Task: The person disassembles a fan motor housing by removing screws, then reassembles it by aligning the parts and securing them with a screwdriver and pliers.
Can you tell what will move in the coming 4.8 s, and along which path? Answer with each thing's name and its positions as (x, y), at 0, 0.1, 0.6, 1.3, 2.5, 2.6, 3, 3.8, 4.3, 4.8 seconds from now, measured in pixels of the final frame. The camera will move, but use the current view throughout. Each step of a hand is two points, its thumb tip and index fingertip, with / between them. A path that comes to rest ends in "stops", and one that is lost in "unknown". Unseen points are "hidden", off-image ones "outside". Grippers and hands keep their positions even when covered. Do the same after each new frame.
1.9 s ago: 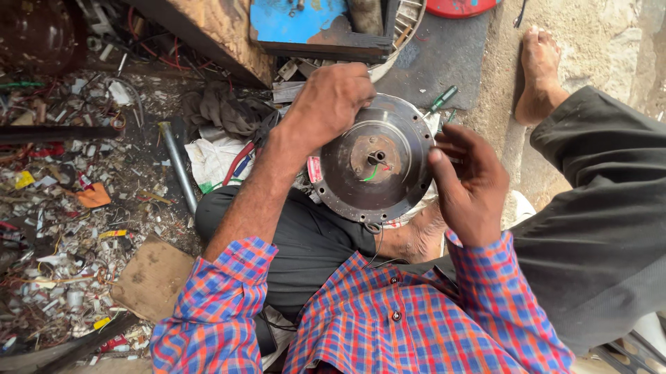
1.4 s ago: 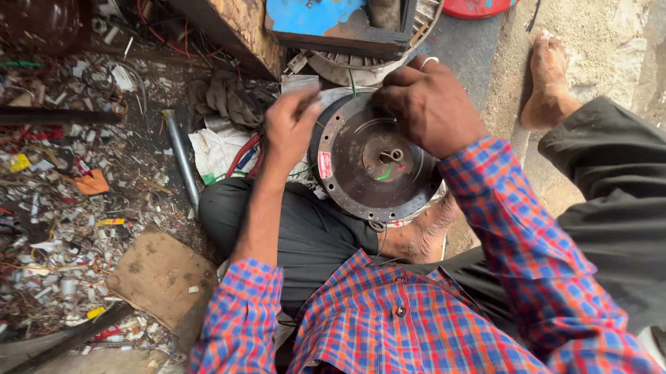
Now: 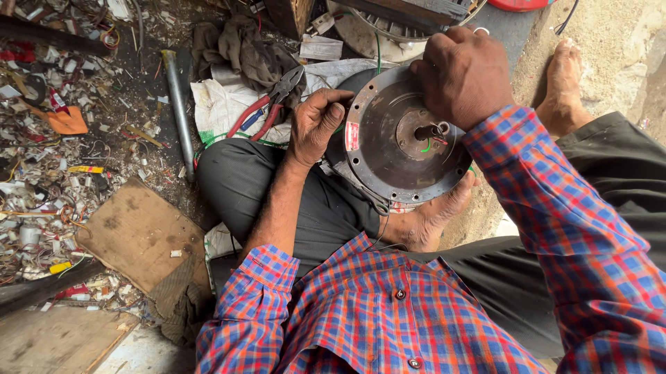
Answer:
round metal fan motor housing: (408, 135) (409, 133) (417, 127) (408, 136) (408, 127) (413, 125) (410, 138) (410, 138) (410, 138) (412, 112)
left hand: (341, 109)/(351, 97) (339, 107)/(350, 95) (333, 82)/(347, 75) (344, 112)/(352, 71) (346, 103)/(356, 64) (352, 101)/(363, 60) outside outside outside (316, 137)/(319, 129)
right hand: (414, 68)/(436, 65) (414, 67)/(436, 62) (426, 60)/(441, 38) (410, 57)/(431, 58) (423, 51)/(425, 36) (428, 60)/(434, 59) (472, 130)/(489, 107) (468, 117)/(491, 87) (451, 109)/(463, 39) (445, 112)/(449, 45)

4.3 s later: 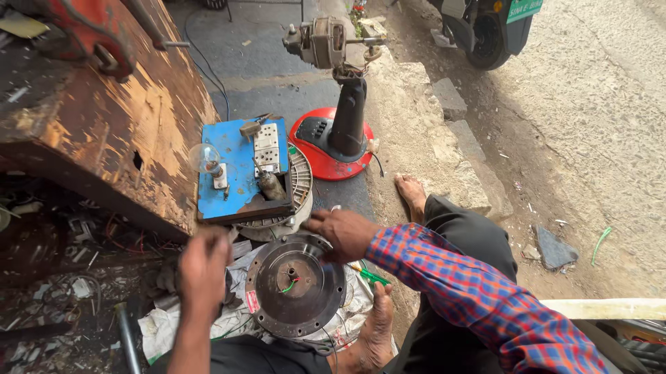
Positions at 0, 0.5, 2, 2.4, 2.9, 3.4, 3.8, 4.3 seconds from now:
small metal screw: (227, 239) hidden hidden hidden hidden hidden hidden (267, 315)
left hand: (225, 243)/(225, 241) (258, 329)/(259, 321) (269, 328)/(266, 323) (269, 319)/(263, 317) stops
right hand: (324, 261)/(306, 225) (329, 263)/(308, 229) (348, 298)/(302, 252) (340, 291)/(297, 240) stops

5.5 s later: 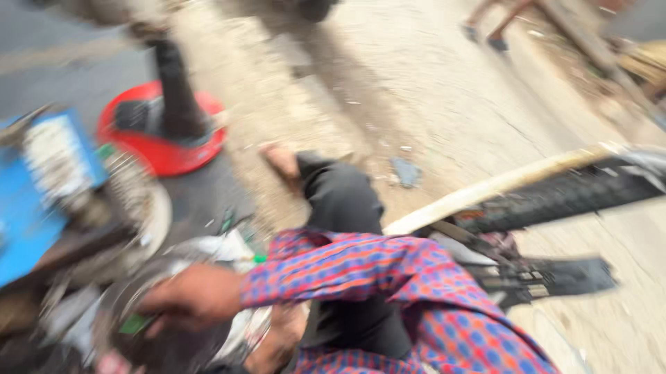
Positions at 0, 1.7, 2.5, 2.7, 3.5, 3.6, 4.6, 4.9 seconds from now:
small metal screw: hidden hidden (220, 304) (217, 308) (195, 317) (196, 317) (201, 317) (203, 317)
left hand: (151, 318)/(141, 293) (65, 276)/(69, 280) outside outside outside outside outside outside
right hand: (166, 331)/(140, 318) (184, 278)/(165, 250) (239, 293)/(235, 293) (231, 296)/(233, 296) (223, 310)/(212, 307) (223, 309)/(212, 307) (218, 320)/(219, 302) (220, 319)/(221, 308)

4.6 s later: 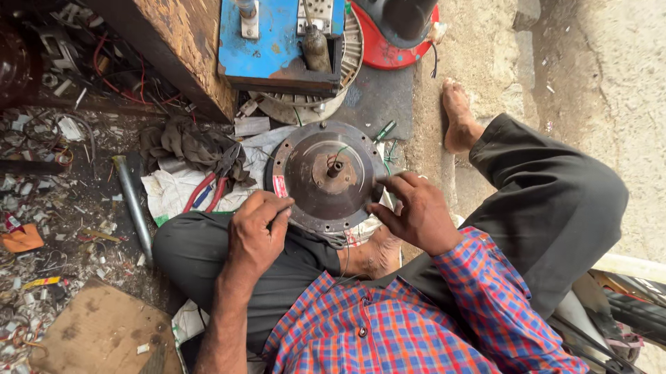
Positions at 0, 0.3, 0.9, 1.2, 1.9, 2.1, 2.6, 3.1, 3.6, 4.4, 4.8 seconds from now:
screwdriver with bright green handle: (393, 180) (393, 180) (393, 180) (393, 180) (387, 188) (406, 171) (441, 184) (432, 180) (424, 181) (427, 177) (412, 187)
left hand: (287, 209)/(286, 200) (288, 208)/(285, 200) (333, 239)/(296, 175) (338, 238)/(290, 175) (308, 227)/(258, 173) (295, 214)/(252, 173) (353, 189)/(333, 132) (343, 181)/(326, 135) (343, 189)/(323, 137) (344, 190)/(316, 138) (351, 190)/(318, 132)
right hand: (373, 205)/(382, 191) (373, 205)/(377, 196) (373, 200)/(378, 189) (376, 200)/(383, 187) (396, 199)/(400, 189) (413, 179)/(417, 170) (442, 185)/(470, 156) (418, 185)/(449, 156) (410, 188)/(431, 156) (407, 180)/(448, 142) (399, 189)/(424, 158)

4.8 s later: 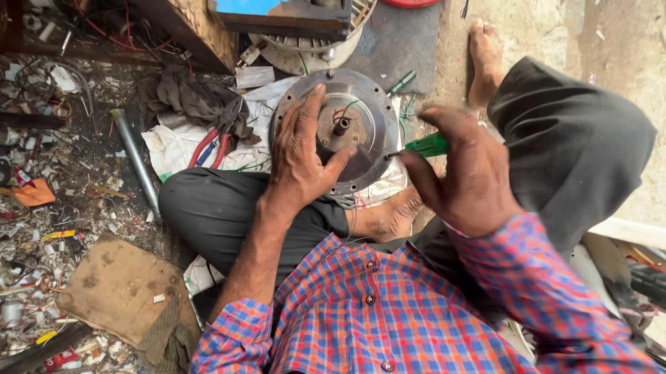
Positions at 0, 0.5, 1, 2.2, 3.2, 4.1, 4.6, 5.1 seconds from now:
round metal fan motor housing: (335, 132) (339, 140) (335, 139) (341, 140) (341, 137) (332, 142) (340, 139) (367, 137)
screwdriver with bright green handle: (425, 146) (417, 157) (430, 134) (442, 161) (412, 183) (434, 143) (435, 143) (473, 138)
left hand: (356, 150)/(320, 83) (374, 128)/(328, 51) (370, 125)/(312, 55) (372, 128)/(333, 68) (370, 117)/(326, 66) (380, 136)/(333, 71) (379, 130)/(352, 79) (407, 129)/(379, 87)
right hand: (409, 149)/(440, 111) (411, 165)/(403, 128) (416, 129)/(445, 89) (421, 164)/(462, 120) (412, 188)/(408, 159) (437, 155)/(433, 140) (477, 150)/(452, 136) (465, 149)/(460, 140)

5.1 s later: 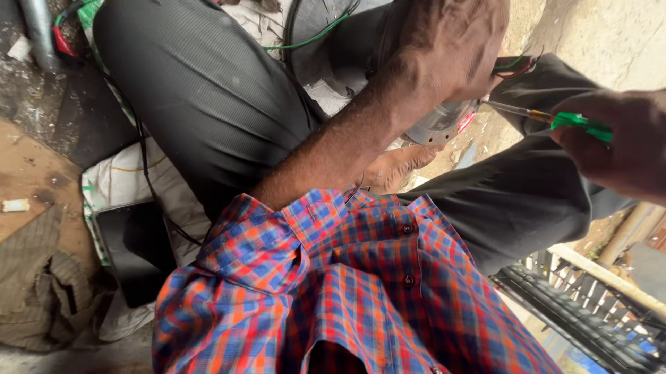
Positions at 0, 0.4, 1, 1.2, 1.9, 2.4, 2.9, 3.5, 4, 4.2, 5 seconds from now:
round metal fan motor housing: (432, 78) (432, 71) (413, 38) (410, 39) (412, 39) (414, 46) (422, 46) (422, 37) (423, 35) (424, 35) (427, 42)
screwdriver with bright green handle: (562, 121) (576, 112) (570, 130) (553, 123) (554, 108) (523, 109) (536, 98) (539, 99) (526, 87) (531, 93) (536, 109)
left hand: (483, 87)/(474, 27) (483, 86)/outside (458, 30)/outside (459, 26)/outside (456, 32)/outside (450, 51)/outside (467, 51)/outside (474, 49)/outside (471, 45)/outside (473, 44)/outside (473, 56)/outside
right hand: (559, 128)/(552, 118) (567, 132)/(566, 118) (565, 144)/(573, 115) (551, 137)/(552, 110) (555, 119)/(550, 101) (541, 124)/(542, 111) (534, 110)/(541, 90) (562, 125)/(534, 96) (540, 114)/(547, 84) (542, 106)/(551, 92) (534, 122)/(536, 105)

